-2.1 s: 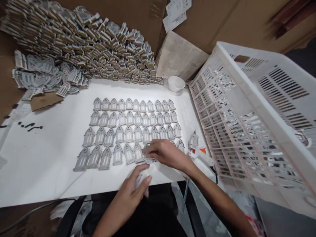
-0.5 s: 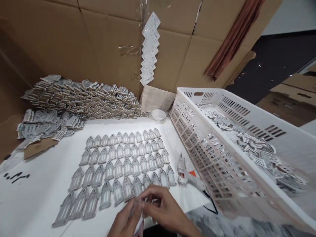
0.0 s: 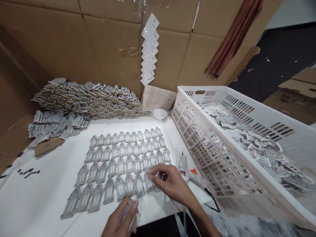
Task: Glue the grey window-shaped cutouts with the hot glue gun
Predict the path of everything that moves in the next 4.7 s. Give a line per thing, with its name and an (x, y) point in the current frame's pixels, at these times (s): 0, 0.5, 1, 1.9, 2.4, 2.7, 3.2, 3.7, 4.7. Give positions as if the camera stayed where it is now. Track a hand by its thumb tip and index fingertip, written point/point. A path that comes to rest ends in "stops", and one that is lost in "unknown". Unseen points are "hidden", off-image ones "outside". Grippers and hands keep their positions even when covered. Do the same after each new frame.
stack of translucent white film pieces: (132, 218) (125, 222) (127, 220) (130, 218) (130, 217) (130, 215) (124, 217) (105, 227) outside
translucent white film piece: (149, 179) (129, 180) (129, 185) (122, 188) (122, 188) (122, 188) (122, 191) hidden hidden
right hand: (149, 176)/(147, 177) (134, 175)/(128, 174) (135, 180)/(129, 180) (132, 182)/(124, 189) (133, 181)/(126, 190) (132, 184)/(125, 191) (137, 193)/(133, 185) (123, 215)/(118, 204) outside

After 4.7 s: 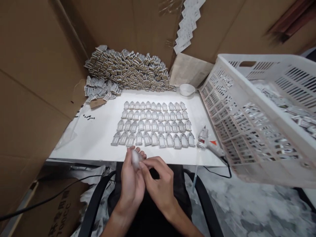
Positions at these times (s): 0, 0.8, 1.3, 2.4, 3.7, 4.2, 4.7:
stack of translucent white film pieces: (135, 159) (140, 154) (142, 153) (141, 151) (140, 147) (138, 143) (136, 138)
left hand: (130, 148)/(135, 149) (136, 145)/(143, 142) (140, 143)/(143, 144) (137, 139)/(140, 142) (143, 140)/(138, 139) unknown
right hand: (143, 164)/(140, 164) (146, 160)/(144, 154) (145, 155)/(148, 151) (145, 153)/(143, 149) (187, 98)/(190, 102) (188, 75)/(191, 74) (182, 70)/(185, 70)

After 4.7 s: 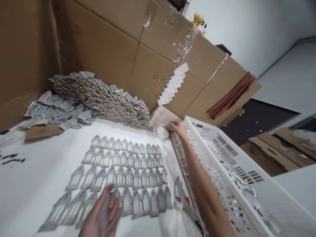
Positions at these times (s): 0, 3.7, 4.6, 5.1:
stack of translucent white film pieces: (104, 212) (117, 185) outside outside
left hand: (114, 190)/(113, 184) (114, 170)/(115, 170) (98, 233)/(104, 233) (100, 236)/(111, 231)
right hand: (166, 121)/(167, 121) (161, 123)/(163, 124) outside outside

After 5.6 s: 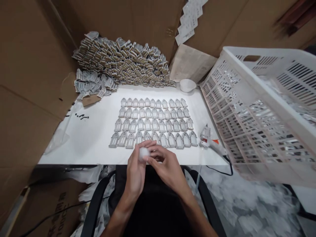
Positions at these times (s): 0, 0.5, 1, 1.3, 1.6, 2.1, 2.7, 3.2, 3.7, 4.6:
stack of translucent white film pieces: (144, 154) (147, 157) (147, 153) (139, 149) (135, 146) (132, 148) (133, 154) (136, 156) (139, 160) (147, 173)
left hand: (135, 144)/(149, 141) (141, 145)/(155, 145) (138, 146)/(148, 143) (141, 148)/(141, 142) (137, 143)/(141, 140) (137, 144)/(139, 142) (138, 149)/(137, 151) (140, 152)/(140, 152) (141, 162)/(142, 159) (143, 170)/(148, 170)
right hand: (144, 158)/(144, 152) (145, 160)/(143, 159) (147, 158)/(144, 156) (145, 153)/(137, 149) (141, 151)/(133, 145) (139, 154)/(136, 154) (139, 159)/(139, 159) (141, 159)/(137, 155) (139, 168)/(142, 157) (140, 198)/(137, 162)

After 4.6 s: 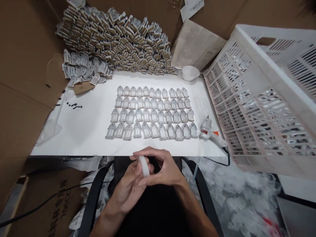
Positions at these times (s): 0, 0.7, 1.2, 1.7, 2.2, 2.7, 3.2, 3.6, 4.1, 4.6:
stack of translucent white film pieces: (144, 166) (145, 166) (147, 167) (148, 171) (149, 179) (146, 177) (144, 176) (145, 177) (145, 179) (142, 172)
left hand: (140, 163)/(146, 162) (142, 165)/(147, 163) (145, 163)/(152, 161) (152, 171)/(155, 166) (151, 173)/(155, 175) (150, 181)/(156, 172) (146, 178)/(150, 172) (145, 177)/(151, 169) (144, 179)/(150, 173) (146, 174)/(150, 169)
right hand: (137, 192)/(133, 155) (138, 189)/(135, 158) (142, 180)/(139, 158) (145, 181)/(140, 162) (144, 188)/(141, 169) (143, 183)/(139, 173) (141, 191)/(139, 164) (139, 188)/(140, 171) (138, 190)/(139, 175) (154, 187)/(155, 174)

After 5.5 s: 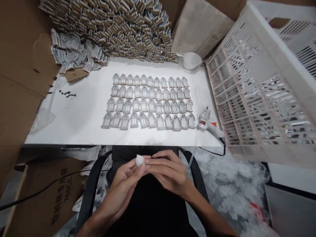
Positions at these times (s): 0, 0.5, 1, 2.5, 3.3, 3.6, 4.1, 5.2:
stack of translucent white film pieces: (140, 161) (150, 170) (156, 176) (175, 146) (158, 138) (145, 137) (144, 137) (130, 136)
translucent white film piece: hidden hidden hidden (191, 139) (162, 118) (149, 117) (142, 121) hidden
left hand: (147, 165)/(152, 157) (155, 174)/(160, 165) (165, 184)/(170, 174) (184, 145)/(186, 147) (165, 136)/(166, 137) (150, 133)/(154, 134) (147, 133)/(150, 130) (136, 131)/(139, 133)
right hand: (152, 170)/(147, 165) (148, 177)/(143, 162) (155, 181)/(149, 169) (194, 135)/(190, 133) (164, 115)/(163, 115) (148, 116)/(147, 115) (142, 119)/(140, 118) (135, 116)/(135, 116)

